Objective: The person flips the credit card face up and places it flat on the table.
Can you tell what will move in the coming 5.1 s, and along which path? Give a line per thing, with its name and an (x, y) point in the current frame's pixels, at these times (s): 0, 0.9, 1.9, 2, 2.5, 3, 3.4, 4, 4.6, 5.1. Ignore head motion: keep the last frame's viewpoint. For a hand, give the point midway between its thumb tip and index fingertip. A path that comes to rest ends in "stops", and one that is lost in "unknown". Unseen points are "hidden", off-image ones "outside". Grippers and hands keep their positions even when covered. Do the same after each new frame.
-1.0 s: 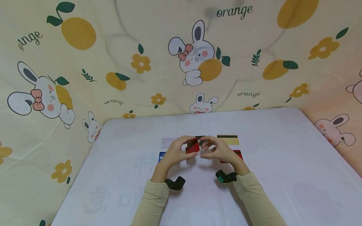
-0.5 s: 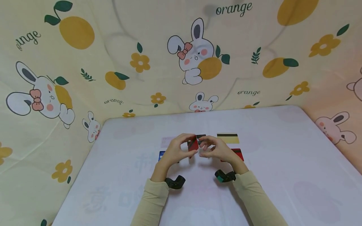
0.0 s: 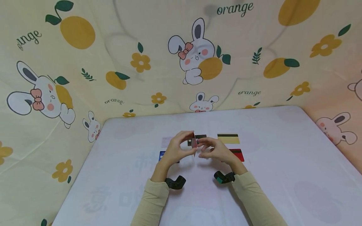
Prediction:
white card with red circles and red back: (194, 143) (193, 138) (195, 141) (195, 141) (196, 142) (196, 143) (197, 144) (198, 147) (199, 149) (198, 152)
left hand: (199, 141) (197, 137) (195, 138) (195, 137) (194, 139) (191, 142) (192, 144) (192, 148) (193, 151) (193, 154)
right hand: (202, 148) (198, 149) (203, 148) (203, 147) (205, 147) (208, 146) (209, 145) (211, 147) (212, 150) (212, 152)

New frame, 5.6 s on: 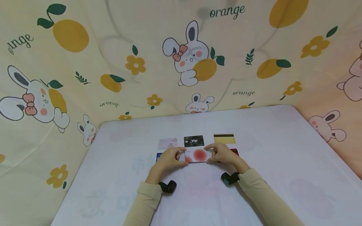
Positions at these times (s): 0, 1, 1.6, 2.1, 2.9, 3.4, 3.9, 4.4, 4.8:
left hand: (191, 157) (190, 157) (191, 157) (191, 156) (204, 149) (210, 147) (214, 145) stops
right hand: (208, 155) (208, 155) (207, 155) (208, 155) (222, 144) (233, 138) (235, 137) stops

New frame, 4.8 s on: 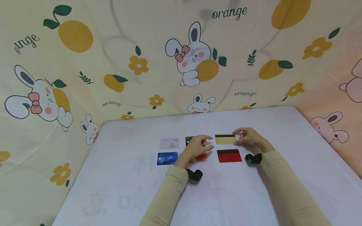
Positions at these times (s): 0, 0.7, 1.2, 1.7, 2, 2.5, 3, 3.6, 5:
gold card: (226, 139) (226, 139) (226, 139) (226, 139) (225, 138) (222, 136) (221, 136) (219, 136) (217, 135)
left hand: (216, 143) (215, 143) (215, 143) (216, 143) (216, 141) (217, 137) (220, 136) (223, 137) (222, 133)
right hand: (237, 138) (237, 139) (237, 139) (237, 139) (236, 139) (234, 137) (232, 137) (230, 137) (227, 135)

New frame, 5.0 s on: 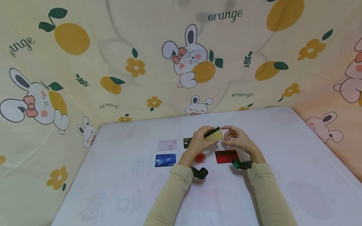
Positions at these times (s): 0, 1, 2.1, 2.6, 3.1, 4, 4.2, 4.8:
left hand: (220, 134) (222, 132) (223, 129) (221, 127) (220, 127) (218, 128) (217, 128) (216, 131)
right hand: (225, 136) (219, 140) (218, 143) (217, 143) (220, 140) (224, 138) (225, 138) (228, 136)

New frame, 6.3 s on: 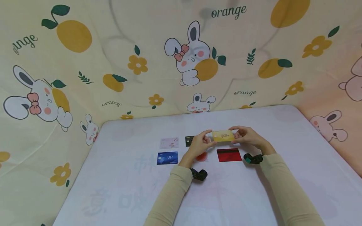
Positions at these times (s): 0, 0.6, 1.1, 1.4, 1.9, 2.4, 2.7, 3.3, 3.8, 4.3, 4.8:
left hand: (218, 136) (217, 137) (217, 138) (216, 138) (216, 139) (216, 139) (216, 139) (217, 139) (220, 143) (222, 149) (223, 153)
right hand: (234, 136) (232, 137) (232, 138) (232, 137) (232, 137) (233, 137) (232, 137) (235, 136) (238, 140) (240, 149) (242, 153)

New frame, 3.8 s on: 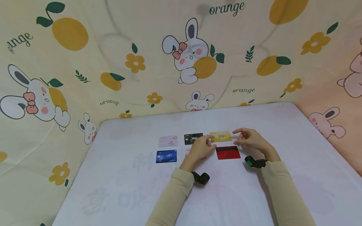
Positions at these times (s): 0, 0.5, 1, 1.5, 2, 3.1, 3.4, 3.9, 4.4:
left hand: (218, 141) (221, 147) (222, 151) (223, 154) (223, 154) (223, 155) (223, 154) (222, 151) (222, 150)
right hand: (237, 138) (239, 147) (240, 151) (241, 152) (241, 152) (239, 152) (239, 152) (238, 149) (238, 144)

